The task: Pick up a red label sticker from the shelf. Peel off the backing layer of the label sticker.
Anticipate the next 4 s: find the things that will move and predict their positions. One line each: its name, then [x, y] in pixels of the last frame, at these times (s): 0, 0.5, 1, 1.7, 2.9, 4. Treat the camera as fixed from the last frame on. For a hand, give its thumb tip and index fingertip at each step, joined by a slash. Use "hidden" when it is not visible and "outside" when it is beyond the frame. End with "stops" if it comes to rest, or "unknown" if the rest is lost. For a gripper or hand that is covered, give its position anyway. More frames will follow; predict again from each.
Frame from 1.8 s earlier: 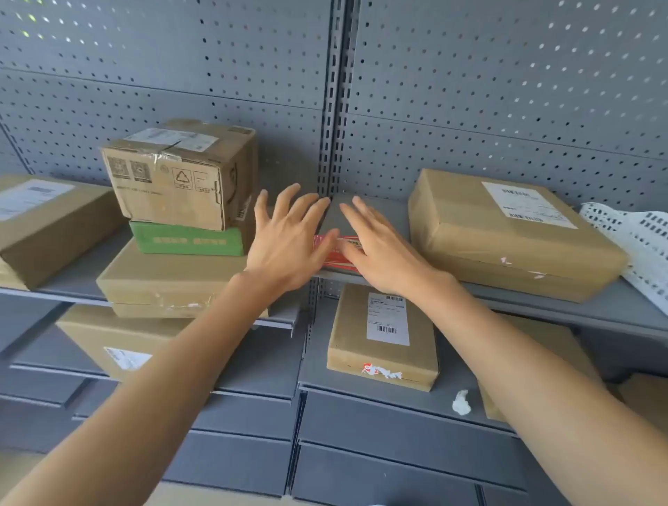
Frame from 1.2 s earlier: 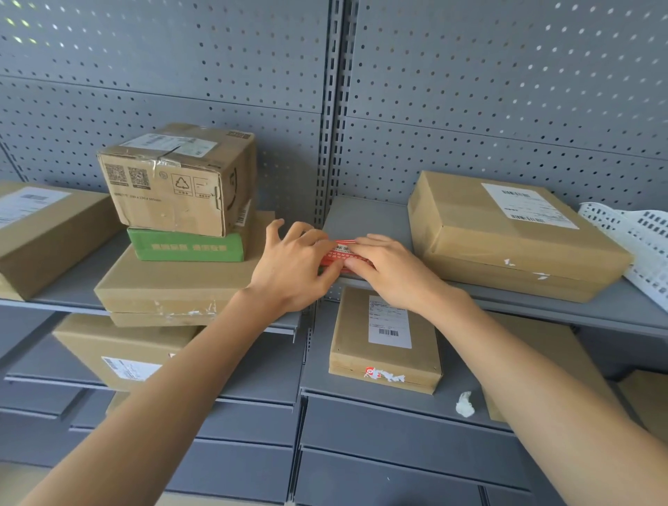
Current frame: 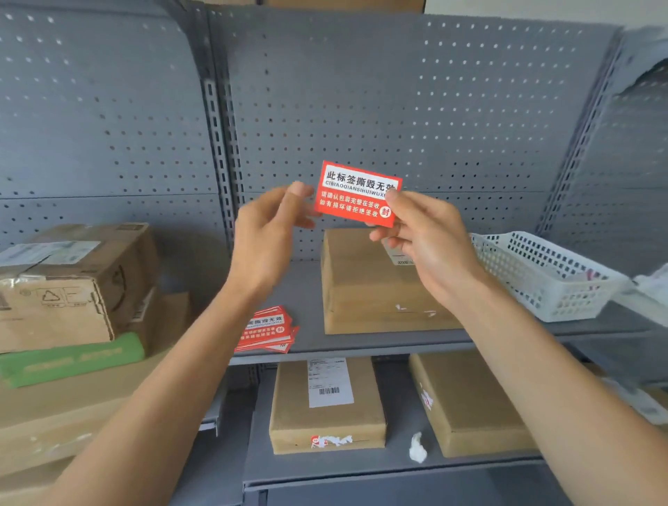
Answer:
red and white label sticker: [358, 194] [430, 165] [440, 158] [447, 180] [444, 196] [385, 183]
white red-edged backing paper: hidden hidden hidden hidden [446, 185] [538, 209]
left hand: [297, 186]/[315, 195] [399, 169]/[410, 186] [406, 157]/[377, 146] [442, 184]/[452, 175] [429, 192]/[437, 201] [357, 185]/[371, 191]
right hand: [391, 195]/[373, 201] [470, 191]/[456, 195] [475, 185]/[465, 188] [455, 187]/[444, 189] [448, 201]/[443, 204] [554, 210]/[543, 214]

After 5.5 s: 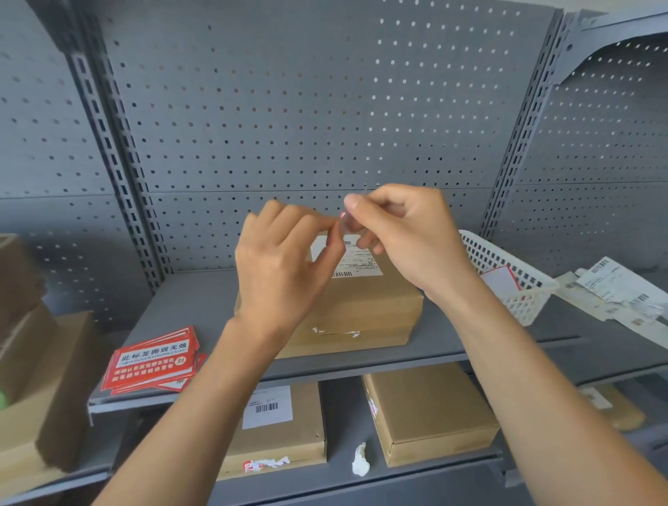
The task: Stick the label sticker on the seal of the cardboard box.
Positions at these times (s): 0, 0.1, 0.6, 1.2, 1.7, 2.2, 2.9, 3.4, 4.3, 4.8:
red and white label sticker: [343, 222] [340, 225] [326, 224] [321, 291] [321, 342] [330, 341] [329, 337] [332, 336] [334, 330] [333, 328]
left hand: [328, 212]/[323, 230] [328, 217]/[321, 232] [285, 219]/[282, 223] [278, 286]/[282, 293] [284, 333]/[288, 346] [293, 332]/[298, 339] [296, 327]/[296, 331] [298, 324]/[298, 329] [299, 319]/[297, 327] [299, 319]/[294, 326]
right hand: [353, 199]/[351, 219] [350, 206]/[350, 225] [369, 225]/[363, 236] [366, 291]/[359, 299] [359, 334]/[354, 342] [366, 337]/[362, 343] [363, 333]/[362, 341] [364, 334]/[364, 343] [364, 325]/[367, 340] [363, 323]/[366, 338]

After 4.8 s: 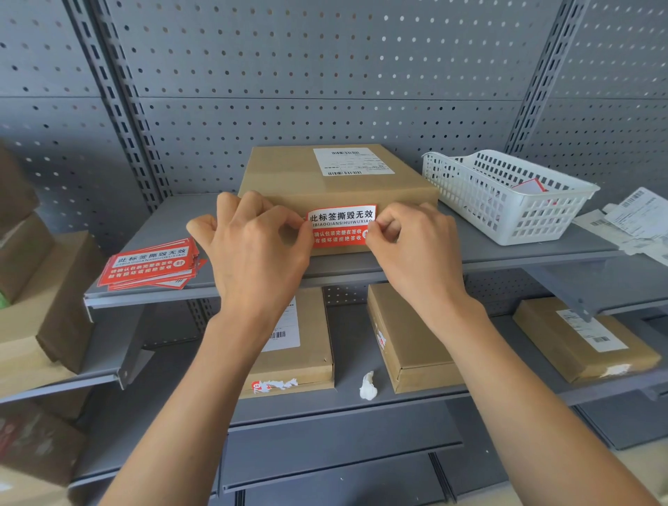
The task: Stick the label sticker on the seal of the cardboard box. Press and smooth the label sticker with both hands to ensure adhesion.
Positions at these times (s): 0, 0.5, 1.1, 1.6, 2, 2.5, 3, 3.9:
red and white label sticker: [341, 227] [341, 227] [342, 217] [359, 138] [362, 145] [361, 146] [361, 150] [356, 139]
large cardboard box with shipping label: [337, 192] [337, 192] [337, 192] [357, 123] [364, 131] [363, 133] [364, 138] [360, 126]
left hand: [304, 215]/[299, 225] [296, 215]/[285, 218] [323, 194]/[305, 174] [332, 94]/[313, 87] [345, 97]/[318, 91] [347, 98]/[317, 88] [323, 105]/[315, 88] [313, 95]/[298, 72]
right hand: [375, 224]/[378, 240] [373, 224]/[385, 239] [376, 174]/[386, 162] [381, 80]/[405, 92] [378, 93]/[402, 107] [371, 103]/[402, 109] [392, 103]/[399, 106] [390, 99]/[405, 88]

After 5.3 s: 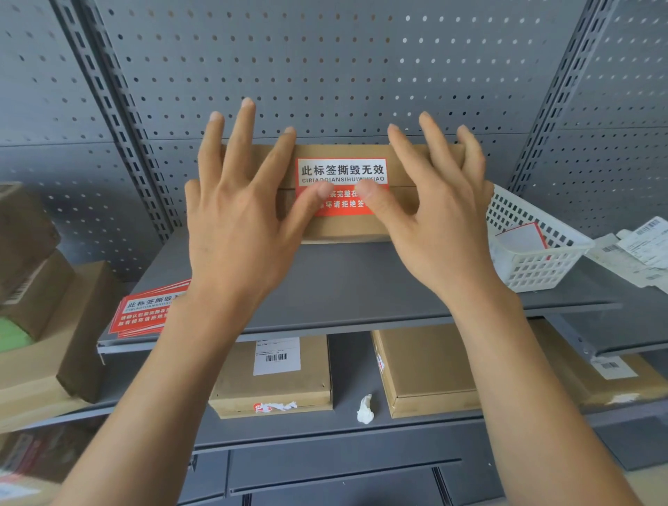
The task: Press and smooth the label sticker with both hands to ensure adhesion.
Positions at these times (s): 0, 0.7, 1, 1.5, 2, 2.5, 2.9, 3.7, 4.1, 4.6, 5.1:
red and white label sticker: [342, 187] [336, 185] [340, 186] [340, 193] [340, 215] [343, 221] [338, 218] [341, 204] [337, 208] [342, 210] [348, 213]
large cardboard box with shipping label: [341, 194] [336, 192] [340, 191] [340, 196] [339, 215] [343, 222] [338, 219] [339, 208] [336, 210] [341, 213] [347, 216]
left hand: [319, 176]/[283, 133] [310, 194]/[280, 141] [318, 193]/[286, 146] [314, 208]/[291, 154] [305, 163]/[287, 156] [282, 181]/[292, 171] [295, 176]/[291, 163] [338, 188]/[294, 142] [287, 187]/[286, 158] [316, 213]/[294, 157] [319, 222]/[295, 163]
right hand: [367, 177]/[394, 129] [374, 195]/[391, 137] [365, 183]/[386, 135] [367, 207]/[387, 143] [358, 169]/[381, 165] [403, 175]/[385, 174] [365, 182]/[375, 166] [344, 194]/[386, 146] [385, 190]/[390, 145] [356, 207]/[388, 148] [380, 229]/[399, 152]

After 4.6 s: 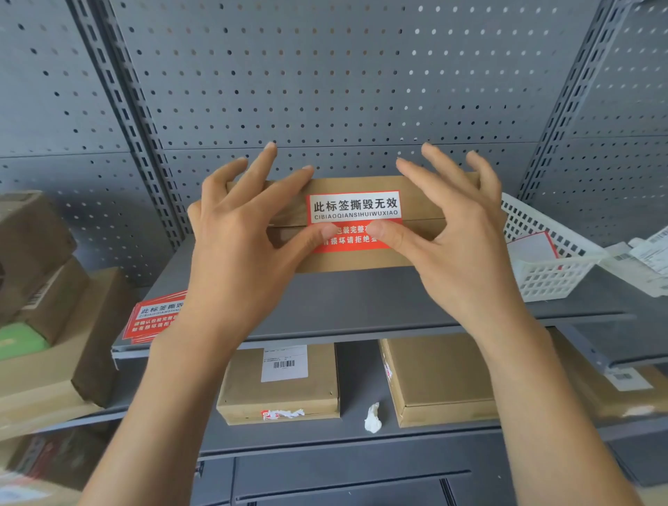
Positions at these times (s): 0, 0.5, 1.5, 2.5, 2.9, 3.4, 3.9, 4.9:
red and white label sticker: [355, 220] [361, 223] [355, 246] [352, 246] [348, 201] [348, 186] [344, 186] [367, 180]
large cardboard box with shipping label: [354, 223] [360, 227] [354, 246] [351, 246] [350, 210] [348, 200] [345, 201] [360, 193]
left hand: [330, 224]/[308, 169] [332, 232]/[309, 175] [331, 197]/[316, 181] [302, 200]/[304, 206] [335, 147]/[303, 141] [309, 141]/[298, 152] [294, 131]/[295, 140] [348, 177]/[321, 134]
right hand: [368, 217]/[399, 159] [392, 240]/[411, 164] [374, 195]/[397, 183] [403, 199]/[399, 193] [387, 156]/[406, 145] [388, 130]/[393, 148] [389, 132]/[399, 131] [374, 151]/[399, 138]

